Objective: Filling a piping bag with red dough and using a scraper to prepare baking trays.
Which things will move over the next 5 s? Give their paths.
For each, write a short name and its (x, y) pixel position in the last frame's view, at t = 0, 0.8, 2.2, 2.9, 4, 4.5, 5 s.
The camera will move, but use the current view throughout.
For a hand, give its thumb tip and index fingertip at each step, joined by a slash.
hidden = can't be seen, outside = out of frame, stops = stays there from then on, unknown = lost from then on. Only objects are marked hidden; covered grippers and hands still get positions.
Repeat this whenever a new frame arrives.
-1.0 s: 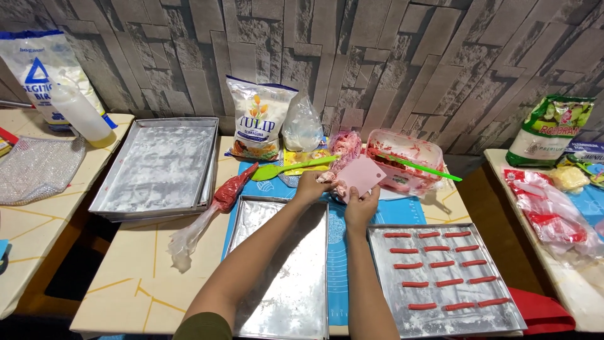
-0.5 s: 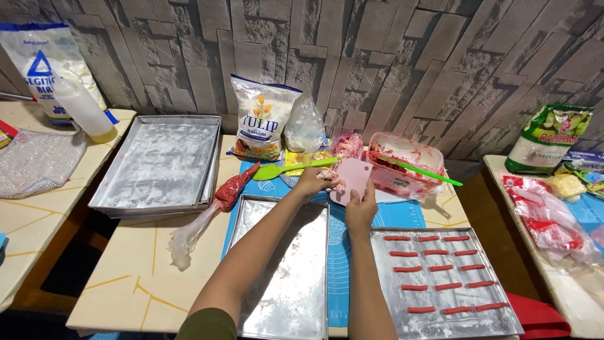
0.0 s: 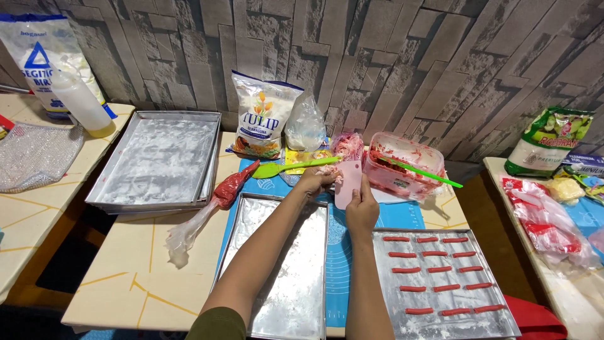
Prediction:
pink dough scraper: (348, 182) (352, 185) (336, 190) (319, 204) (300, 210) (288, 216) (299, 223)
empty metal baking tray: (282, 264) (282, 264) (276, 266) (287, 244) (284, 251) stops
clump of pale pink dough scraps: (330, 173) (338, 143) hidden hidden hidden hidden hidden
left hand: (342, 174)/(335, 169) (337, 141)/(340, 136) (244, 219)/(232, 214) (242, 198)/(239, 184) (241, 202)/(244, 189) stops
right hand: (357, 190)/(364, 173) (360, 193)/(368, 180) (348, 194)/(351, 186) (325, 208)/(331, 199) (310, 212)/(306, 199) (296, 217)/(293, 202) (308, 223)/(304, 212)

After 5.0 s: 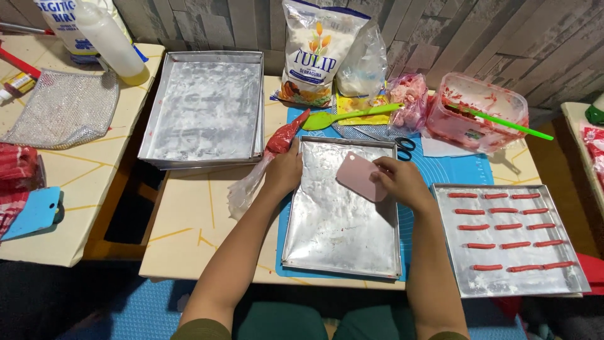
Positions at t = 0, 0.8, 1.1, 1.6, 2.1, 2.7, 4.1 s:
pink dough scraper: (362, 177) (376, 223) (354, 215) (366, 225) (349, 223) (331, 211) (419, 65)
empty metal baking tray: (343, 206) (344, 201) (345, 199) (347, 200) (359, 202) (366, 206) (358, 202)
left hand: (299, 154)/(297, 140) (297, 152)/(296, 138) (297, 154)/(294, 137) (298, 153)/(296, 137) (307, 155)/(309, 136) (312, 159)/(314, 138) (307, 154)/(304, 133)
right hand: (373, 177)/(368, 165) (381, 232)/(391, 225) (361, 223)/(366, 218) (367, 232)/(383, 215) (352, 230)/(373, 210) (334, 218)/(347, 198) (424, 81)/(430, 70)

